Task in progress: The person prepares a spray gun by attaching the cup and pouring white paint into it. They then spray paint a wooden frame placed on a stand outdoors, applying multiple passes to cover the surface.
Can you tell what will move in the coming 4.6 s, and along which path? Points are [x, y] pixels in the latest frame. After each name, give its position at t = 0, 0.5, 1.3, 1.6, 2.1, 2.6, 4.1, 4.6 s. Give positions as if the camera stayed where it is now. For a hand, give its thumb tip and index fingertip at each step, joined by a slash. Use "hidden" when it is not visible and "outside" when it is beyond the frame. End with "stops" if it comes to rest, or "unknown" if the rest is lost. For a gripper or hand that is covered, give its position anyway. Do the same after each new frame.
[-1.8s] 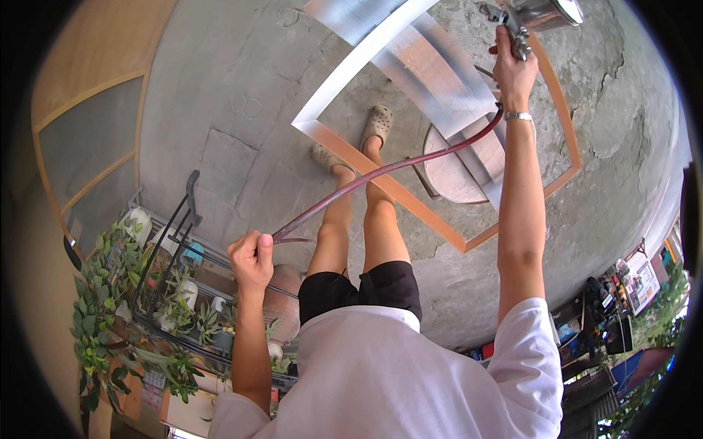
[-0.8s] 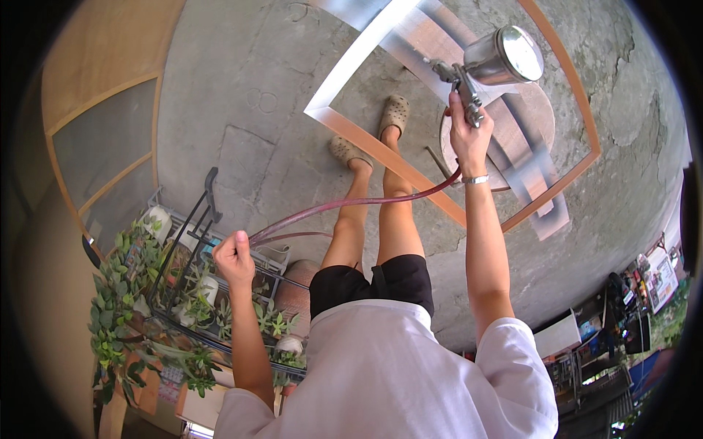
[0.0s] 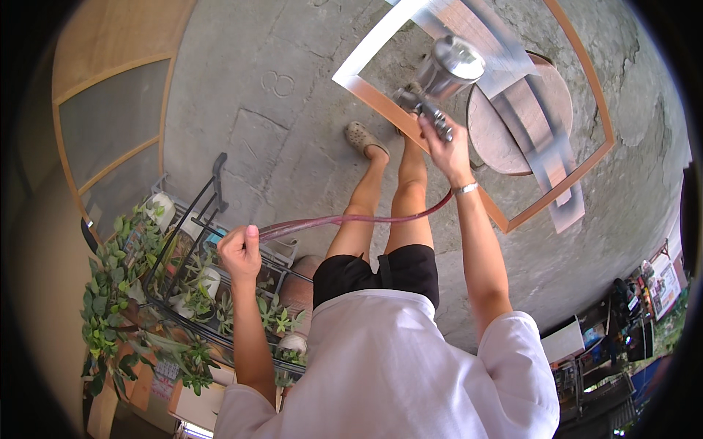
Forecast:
metal spray gun with cup: [436, 88] [494, 77] [522, 27] [557, 2] outside [487, 60] [533, 12] hidden
red air hose: [357, 218] [345, 182] [407, 151] [438, 107] [449, 103] [367, 187] [406, 138] [442, 70]
left hand: [251, 223]/[247, 241] [236, 226]/[236, 244] [274, 203]/[264, 226] [305, 169]/[288, 198] [305, 159]/[292, 188] [233, 191]/[231, 213] [253, 137]/[243, 166] [286, 123]/[272, 152]
right hand: [421, 121]/[424, 118] [465, 89]/[457, 98] [498, 41]/[494, 51] [533, 1]/[526, 12] outside/[547, 3] [461, 87]/[464, 93] [513, 31]/[512, 38] outside

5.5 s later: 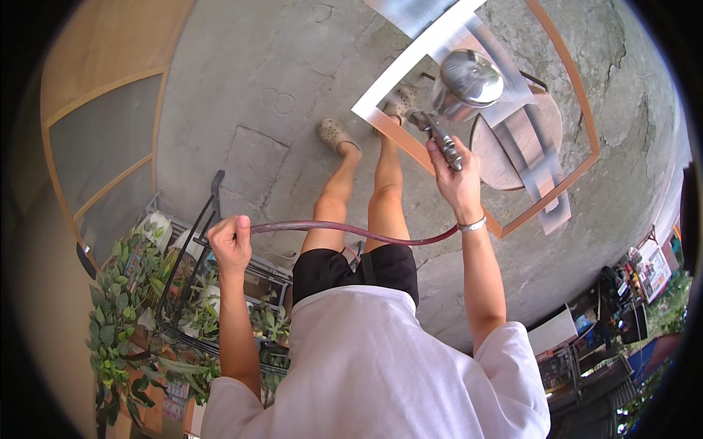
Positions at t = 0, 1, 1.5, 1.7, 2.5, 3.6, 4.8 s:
metal spray gun with cup: [450, 105] [528, 218] [559, 191] [569, 181] [589, 166] [567, 61] [607, 208]
red air hose: [357, 230] [331, 221] [355, 198] [365, 193] [408, 129] [386, 62] [530, 182]
left hand: [245, 213]/[236, 234] [209, 194]/[206, 217] [224, 162]/[217, 194] [230, 159]/[220, 195] [244, 39]/[201, 84] [219, 38]/[177, 85] [511, 197]/[485, 194]
right hand: [431, 144]/[438, 146] [494, 213]/[490, 201] [541, 183]/[529, 177] [554, 172]/[540, 168] [578, 157]/[563, 152] [543, 45]/[531, 52] [599, 192]/[587, 189]

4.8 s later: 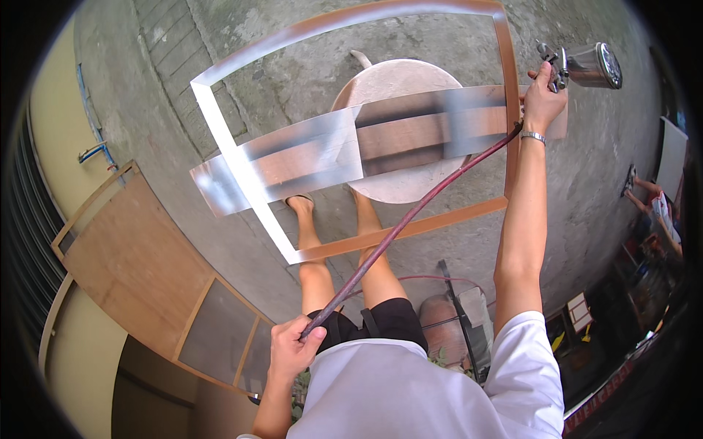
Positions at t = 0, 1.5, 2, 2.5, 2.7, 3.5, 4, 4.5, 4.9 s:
metal spray gun with cup: [573, 66] [263, 57] [175, 113] [280, 41] [367, 17] [561, 31] [557, 28] [406, 7] [249, 50]
red air hose: [409, 217] [253, 262] [241, 267] [267, 261] [298, 251] [439, 210] [431, 213] [333, 238] [272, 254]
left hand: [324, 326]/[306, 338] [208, 354]/[219, 362] [199, 351]/[213, 357] [225, 357]/[231, 363] [244, 357]/[243, 362] [360, 337]/[333, 346] [347, 336]/[324, 345] [272, 351]/[263, 360] [238, 358]/[245, 365]
right hand: [542, 60]/[530, 73] [243, 93]/[266, 107] [175, 143]/[195, 144] [259, 79]/[285, 85] [339, 51]/[358, 68] [535, 35]/[531, 52] [530, 36]/[524, 59] [377, 37]/[388, 59] [235, 82]/[258, 92]

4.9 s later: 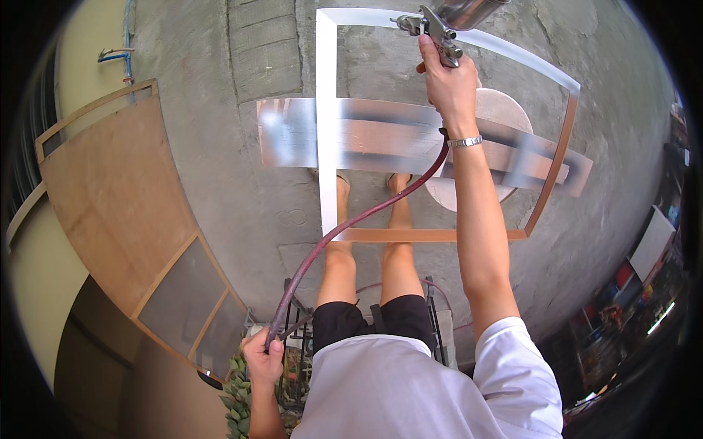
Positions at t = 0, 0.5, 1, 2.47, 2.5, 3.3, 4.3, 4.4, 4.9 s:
metal spray gun with cup: [448, 24] [423, 28] [504, 64] [598, 120] [600, 121] [586, 130] [482, 401] stops
red air hose: [349, 223] [331, 228] [336, 222] [470, 218] [474, 218] [451, 216] [372, 419] [384, 412] [407, 387]
left hand: [280, 340]/[273, 348] [263, 337]/[261, 344] [260, 333]/[256, 342] [410, 315]/[367, 329] [415, 314]/[372, 327] [380, 315]/[340, 330] [309, 239]/[310, 224] [348, 229]/[344, 201] unknown
right hand: [420, 39]/[422, 60] [395, 53]/[401, 72] [466, 72]/[457, 92] [577, 118]/[567, 127] [579, 120]/[569, 128] [565, 128]/[553, 136] [440, 413]/[449, 399] [443, 411]/[452, 399] [468, 399]/[465, 390]

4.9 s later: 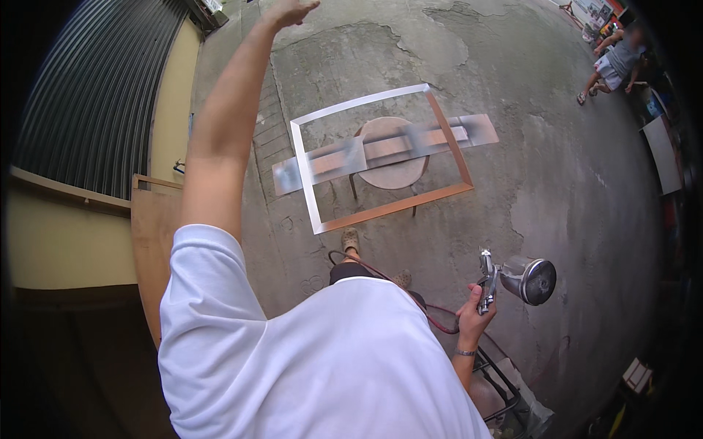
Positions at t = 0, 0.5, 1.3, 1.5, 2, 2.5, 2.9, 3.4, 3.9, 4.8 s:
metal spray gun with cup: [507, 280] [521, 303] [516, 287] [517, 290] [513, 290] [511, 277] [531, 280] [597, 264] [615, 241] [638, 175]
red air hose: [379, 274] [438, 303] [454, 319] [453, 314] [428, 292] [424, 252] [451, 244] [495, 213] [514, 196] [630, 210]
left hand: [318, 6]/outside [339, 274]/[334, 273] [312, 101]/[290, 74] [314, 34]/[299, 11] [343, 256]/[346, 253] [346, 245]/[345, 248] [393, 202]/[390, 205] [428, 157]/[413, 144] [449, 67]/[446, 55] [555, 142]/[546, 141]
right hand: [477, 284]/[473, 286] [495, 303]/[490, 304] [488, 295]/[486, 293] [489, 296]/[487, 296] [484, 297]/[484, 298] [481, 281]/[485, 279] [508, 281]/[510, 280] [581, 267]/[575, 267] [601, 241]/[595, 241] [631, 182]/[628, 182]

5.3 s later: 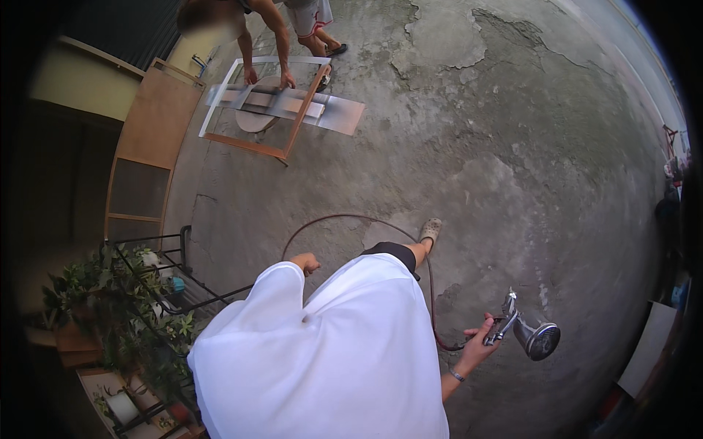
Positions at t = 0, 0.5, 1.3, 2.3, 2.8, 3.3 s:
metal spray gun with cup: [521, 329] [583, 279] [618, 201] hidden hidden hidden
red air hose: [379, 221] [381, 199] [464, 212] [495, 195] [537, 102] [541, 85]
left hand: [322, 265]/[317, 267] [461, 194]/[458, 191] [449, 265]/[445, 269] [532, 138]/[520, 142] [539, 111]/[531, 115] [538, 104]/[538, 113]
right hand: [492, 318]/[492, 315] [556, 277]/[552, 275] [602, 207]/[595, 206] [625, 39]/[627, 30] unknown

